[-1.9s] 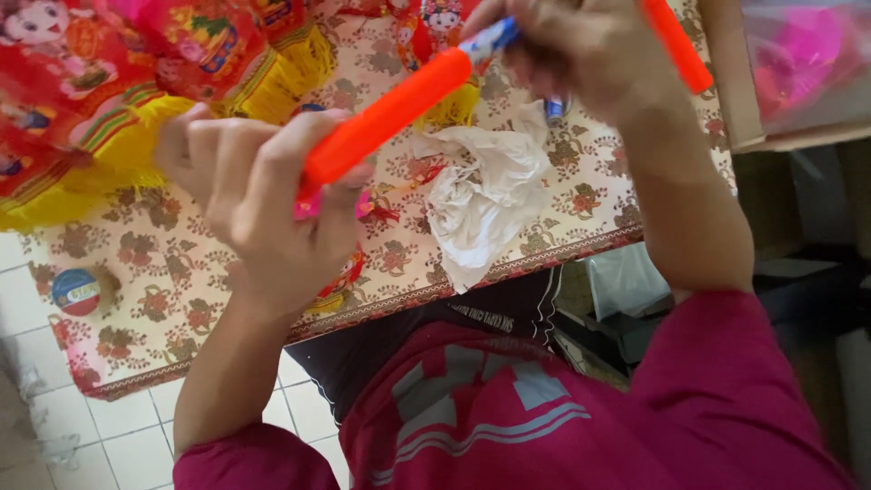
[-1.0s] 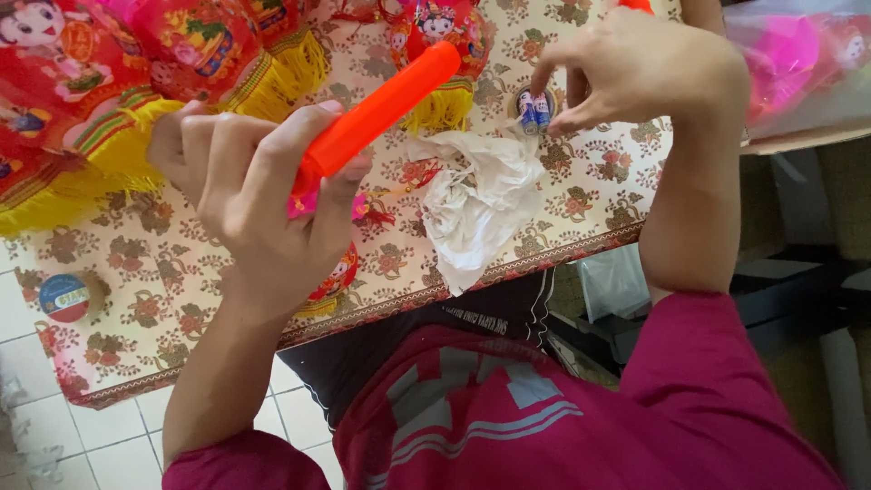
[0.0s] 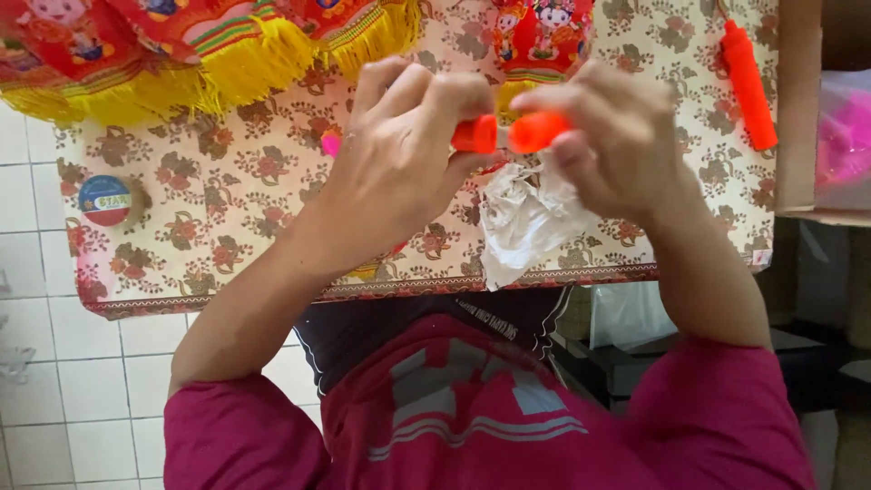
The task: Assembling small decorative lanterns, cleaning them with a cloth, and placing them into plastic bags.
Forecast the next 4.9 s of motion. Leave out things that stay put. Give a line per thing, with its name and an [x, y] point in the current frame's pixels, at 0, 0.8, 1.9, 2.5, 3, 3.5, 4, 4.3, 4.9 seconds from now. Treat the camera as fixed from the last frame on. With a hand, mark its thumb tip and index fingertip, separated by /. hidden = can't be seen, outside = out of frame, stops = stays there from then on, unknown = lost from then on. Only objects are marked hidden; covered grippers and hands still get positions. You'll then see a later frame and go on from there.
orange lantern handle: [528, 132] [525, 128] [539, 134] [518, 133] [525, 120] [540, 121] [549, 107] stops
left hand: [502, 138]/[481, 106] [508, 136]/[492, 107] [495, 121]/[487, 110] [500, 124]/[482, 113] [485, 106]/[479, 97] [500, 122]/[483, 99] [486, 106]/[473, 89] [491, 115]/[478, 89] [489, 115]/[477, 86]
right hand: [559, 136]/[523, 106] [512, 141]/[544, 117] [526, 163]/[550, 103] [517, 160]/[538, 133] [523, 126]/[547, 103] [544, 142]/[577, 94] [581, 137]/[606, 78] [622, 109]/[639, 78] [653, 106]/[644, 67]

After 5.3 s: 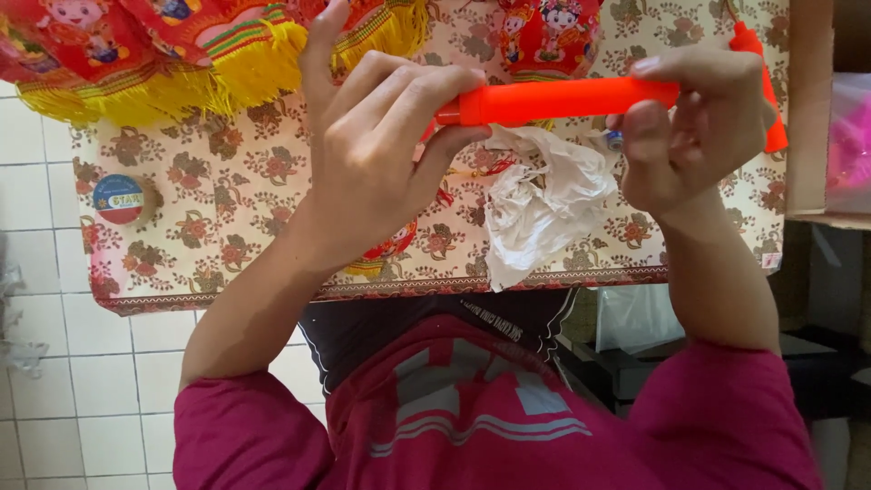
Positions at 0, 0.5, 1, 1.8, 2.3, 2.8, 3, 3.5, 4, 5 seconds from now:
red lantern with pink roof: [391, 242] [391, 242] [391, 242] [391, 242] [367, 202] [452, 167] [467, 139] [479, 146] [482, 146] [486, 134]
orange lantern handle: hidden hidden hidden [584, 99] [542, 142] [590, 148] [584, 186] stops
white cleaning cloth: [547, 201] [547, 201] [547, 201] [547, 201] [547, 201] [547, 201] [524, 235] [689, 152] [548, 175] [512, 211]
left hand: [492, 119]/[475, 81] [491, 109]/[470, 76] [497, 116]/[474, 84] [495, 189]/[451, 72] [392, 234]/[312, 143] [413, 186]/[393, 57] [431, 165]/[403, 43] [464, 168]/[394, 61] [493, 193]/[399, 63] [497, 184]/[403, 56]
right hand: [657, 106]/[649, 76] [644, 100]/[639, 71] [668, 108]/[628, 63] [668, 58]/[649, 102] [521, 127]/[551, 117] [534, 134]/[553, 129] [508, 249]/[542, 124] [663, 176]/[728, 144] [539, 142]/[562, 134] [495, 186]/[535, 157]

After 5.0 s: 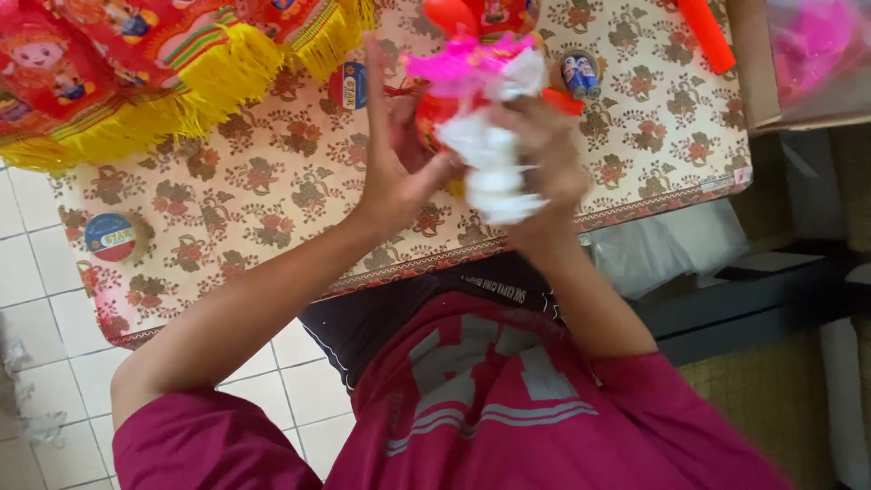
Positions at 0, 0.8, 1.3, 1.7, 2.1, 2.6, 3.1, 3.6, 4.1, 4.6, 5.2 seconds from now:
red lantern with pink roof: [456, 102] [474, 127] [446, 121] [424, 122] [420, 149] [427, 140] [439, 126] [423, 131] [448, 142] [423, 133] [415, 134]
white cleaning cloth: [493, 157] [523, 154] [581, 147] [426, 192] [462, 187] [459, 214] [500, 166] [469, 167] [516, 138] [572, 141] [462, 141]
left hand: [475, 149]/[363, 42] [481, 161]/[383, 50] [398, 139]/[371, 50] [354, 106]/[439, 104] [390, 129]/[370, 39] [388, 128]/[360, 43] [396, 112]/[377, 52] [369, 127]/[373, 57] [461, 170]/[384, 63] [375, 114]/[405, 120] [375, 111]/[408, 111]
right hand: [474, 151]/[506, 113] [503, 154]/[517, 101] [561, 147]/[603, 139] [454, 202]/[447, 183] [466, 200]/[486, 168] [449, 240]/[473, 215] [499, 169]/[509, 150] [488, 159]/[486, 157] [517, 133]/[511, 127] [570, 156]/[632, 120] [481, 142]/[472, 123]

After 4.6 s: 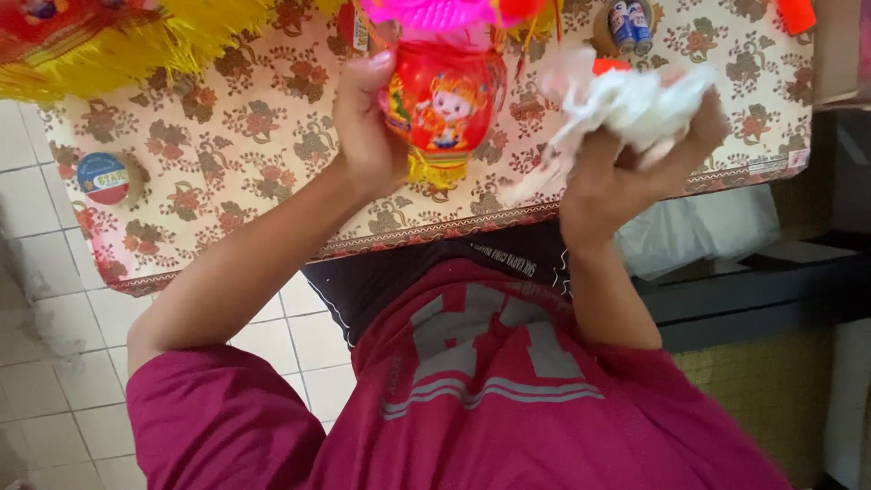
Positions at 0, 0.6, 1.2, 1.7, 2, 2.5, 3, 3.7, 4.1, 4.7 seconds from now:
red lantern with pink roof: [442, 84] [433, 86] [476, 103] [472, 69] [473, 74] [458, 79] [471, 83] [475, 87] [477, 82] [472, 89]
white cleaning cloth: [626, 106] [487, 90] [525, 140] [518, 120] [588, 60] [510, 71] [532, 84] [551, 87] [541, 129] [506, 137]
left hand: [388, 58]/[423, 68] [388, 55]/[427, 57] [405, 63]/outside [456, 92]/[407, 7] [443, 68]/[435, 31] [415, 48]/[436, 36] [400, 57]/[467, 46] [432, 57]/[464, 81] [408, 49]/[481, 53] [439, 91]/[464, 44]
right hand: [610, 124]/[694, 85] [508, 100]/[501, 77] [536, 134]/[559, 114] [516, 130]/[527, 118] [589, 73]/[584, 83] [527, 81]/[535, 51] [559, 83]/[554, 74] [554, 95]/[565, 76] [515, 131]/[547, 117] [499, 140]/[515, 132]

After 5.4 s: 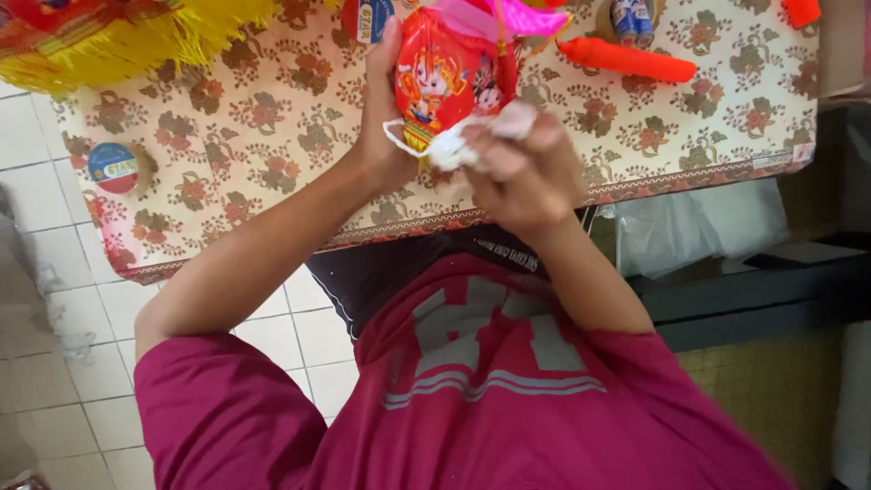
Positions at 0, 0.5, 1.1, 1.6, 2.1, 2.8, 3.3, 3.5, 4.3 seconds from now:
red lantern with pink roof: [456, 68] [487, 82] [465, 60] [463, 36] [471, 39] [463, 40] [447, 38] [429, 35] [451, 87]
white cleaning cloth: [470, 139] [577, 69] [548, 58] [538, 59] [460, 98] [606, 125] [488, 124] [471, 116] [537, 126]
left hand: [392, 26]/[467, 42] [425, 59]/[469, 21] [381, 41]/[486, 36] [374, 37]/[468, 6] [494, 106]/[430, 4] [445, 104]/outside [422, 58]/outside [405, 63]/outside [383, 101]/outside
right hand: [466, 139]/[477, 129] [573, 68]/[589, 62] [543, 61]/[566, 60] [534, 62]/[547, 60] [473, 103]/[467, 38] [596, 77]/[589, 96] [480, 121]/[492, 113] [469, 133]/[481, 134] [522, 26]/[526, 38]

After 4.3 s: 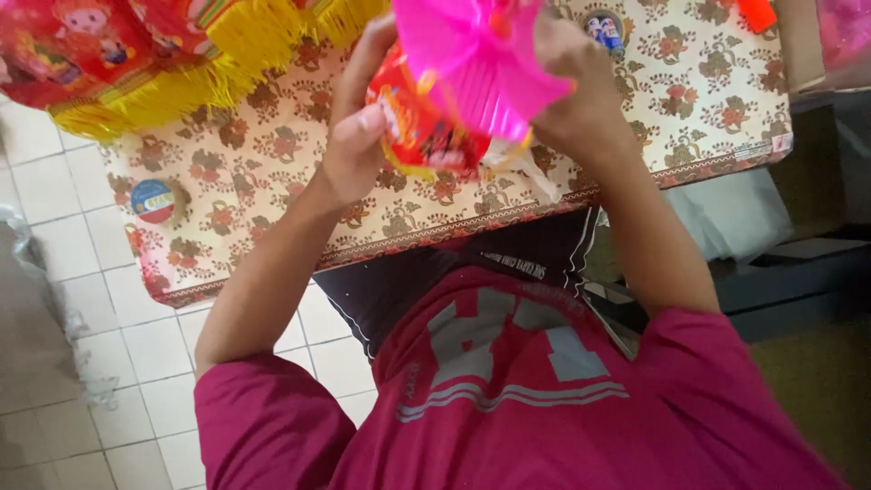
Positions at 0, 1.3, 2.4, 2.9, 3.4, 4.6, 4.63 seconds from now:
red lantern with pink roof: [442, 98] outside outside [861, 163] [852, 110] [838, 141] [842, 152]
orange lantern handle: hidden hidden [856, 210] [844, 165] [828, 109] [792, 233] [793, 239]
clear plastic bag: [724, 215] hidden hidden hidden [843, 195] outside outside
left hand: [386, 113]/[430, 19] outside outside [810, 168]/[856, 93] [846, 51]/[859, 58] [775, 162]/[814, 103] [777, 172]/[822, 97]
right hand: [505, 51]/[509, 61] [773, 224]/[787, 233] unknown

